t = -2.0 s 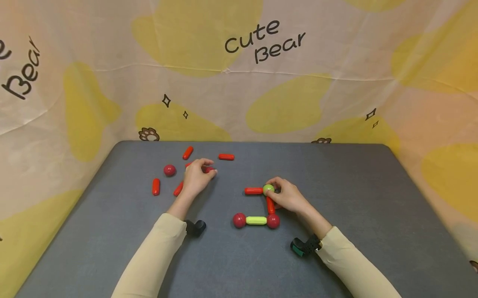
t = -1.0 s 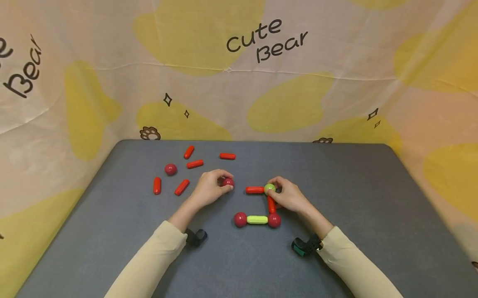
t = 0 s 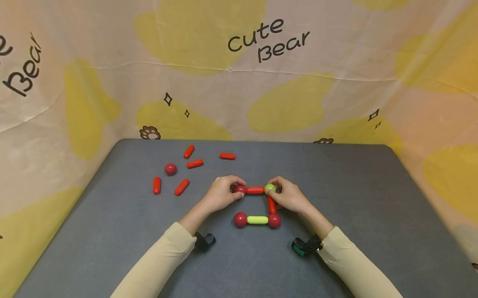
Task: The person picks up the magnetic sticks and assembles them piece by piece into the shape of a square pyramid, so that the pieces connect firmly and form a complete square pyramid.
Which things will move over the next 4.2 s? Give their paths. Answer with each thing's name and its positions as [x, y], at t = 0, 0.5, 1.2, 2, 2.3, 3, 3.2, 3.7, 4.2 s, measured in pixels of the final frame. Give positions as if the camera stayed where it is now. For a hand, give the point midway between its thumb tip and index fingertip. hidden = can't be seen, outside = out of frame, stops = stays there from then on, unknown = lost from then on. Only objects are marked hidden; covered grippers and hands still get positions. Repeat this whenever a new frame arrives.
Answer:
red magnetic stick: [181, 187] [181, 187] [182, 186] [182, 185] [183, 185] [209, 190] [216, 192] [231, 201] [234, 200]
left hand: [242, 190] [237, 188] [186, 174] [181, 184] [182, 184] [208, 189] [215, 191] [229, 200] [231, 199]

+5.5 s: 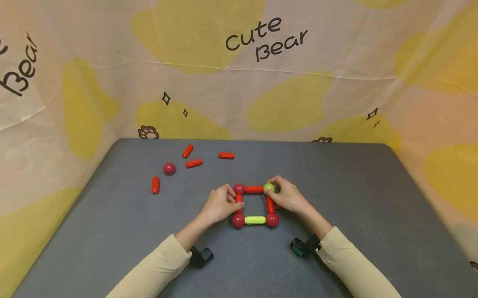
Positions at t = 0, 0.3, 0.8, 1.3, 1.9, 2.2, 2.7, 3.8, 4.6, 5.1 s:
red magnetic stick: [155, 185] [155, 185] [155, 185] [155, 185] [155, 185] [155, 185] [155, 185] [155, 182] [161, 184] [178, 182]
left hand: [237, 202] [236, 202] [229, 196] [234, 183] [237, 182] [232, 182] [191, 174] [153, 180] [157, 182] [177, 182]
right hand: [263, 189] [263, 189] [270, 188] [269, 211] [269, 209] [269, 209] [268, 209] [269, 204] [267, 200] [267, 200]

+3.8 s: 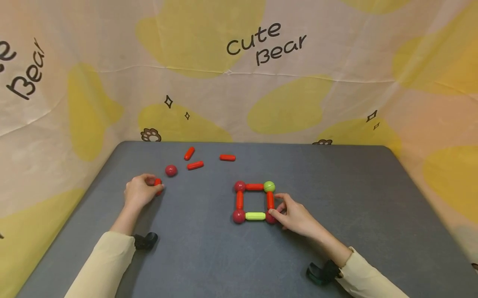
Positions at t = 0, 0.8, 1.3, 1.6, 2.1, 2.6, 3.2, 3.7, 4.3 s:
red magnetic stick: [158, 183] [163, 185] [180, 183] [205, 191] [234, 202] [238, 207] [237, 208] [238, 208] [253, 211]
left hand: [155, 182] [159, 183] [179, 183] [204, 190] [232, 202] [237, 208] [228, 192] [239, 184] [234, 192]

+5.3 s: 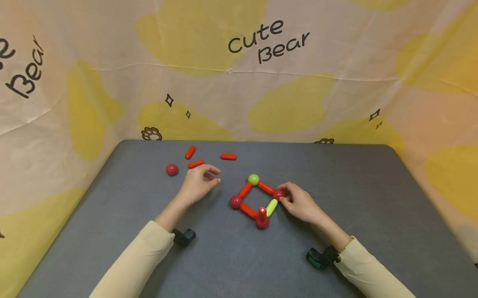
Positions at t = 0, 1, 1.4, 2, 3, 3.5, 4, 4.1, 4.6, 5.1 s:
red magnetic ball: [235, 202] [235, 202] [235, 202] [235, 202] [235, 202] [235, 202] [235, 202] [235, 202] [237, 209] [244, 215]
red magnetic stick: [249, 211] [249, 211] [249, 211] [249, 211] [249, 211] [249, 211] [249, 211] [249, 211] [252, 211] [259, 211]
red magnetic stick: [263, 214] [263, 214] [263, 214] [263, 214] [263, 214] [263, 214] [263, 214] [263, 214] [270, 207] [277, 202]
red magnetic stick: [196, 164] [198, 163] [200, 164] [209, 164] [234, 188] [236, 193] [236, 194] [236, 194] [237, 200] [244, 206]
left hand: [217, 177] [200, 159] [199, 162] [207, 162] [233, 189] [235, 195] [229, 197] [229, 198] [233, 206] [239, 213]
right hand: [277, 195] [277, 195] [277, 195] [276, 195] [276, 195] [276, 195] [277, 212] [273, 217] [271, 207] [270, 203]

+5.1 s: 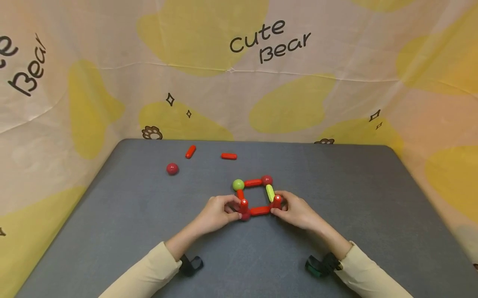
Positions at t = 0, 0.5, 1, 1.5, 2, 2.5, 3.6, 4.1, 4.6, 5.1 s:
red magnetic ball: [245, 214] [254, 219] [255, 219] [260, 219] stops
red magnetic stick: [260, 210] [268, 206] stops
red magnetic stick: [278, 201] [280, 192] [280, 191] stops
red magnetic stick: [244, 205] [254, 210] [256, 210] [261, 210] stops
red magnetic stick: [229, 156] [229, 156] [229, 156] [229, 156] [229, 156] [229, 156] [230, 156] [232, 158] [235, 173] [234, 188]
left hand: [240, 212] [240, 211] [229, 191] [230, 197] [223, 168] [225, 154] [228, 157] [229, 159] [234, 176] [233, 190]
right hand: [271, 203] [272, 197] [272, 194] stops

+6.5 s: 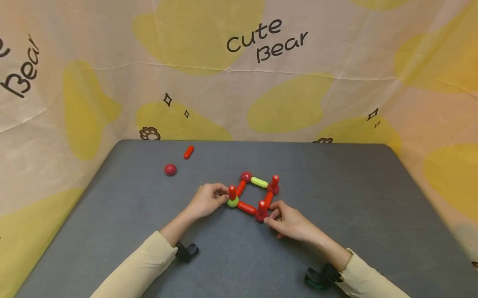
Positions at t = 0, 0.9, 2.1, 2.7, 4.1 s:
red magnetic ball: [261, 217] [274, 202] [275, 198] stops
red magnetic stick: [268, 199] [262, 210] [266, 208] stops
red magnetic stick: [276, 181] [258, 171] [253, 171] stops
red magnetic stick: [262, 207] [276, 195] [276, 190] stops
red magnetic stick: [232, 193] [247, 211] [254, 213] stops
red magnetic stick: [189, 151] [189, 151] hidden [190, 149] [210, 153]
left hand: [227, 197] [239, 219] [199, 151] [190, 142] [211, 153]
right hand: [264, 216] [270, 202] [271, 198] stops

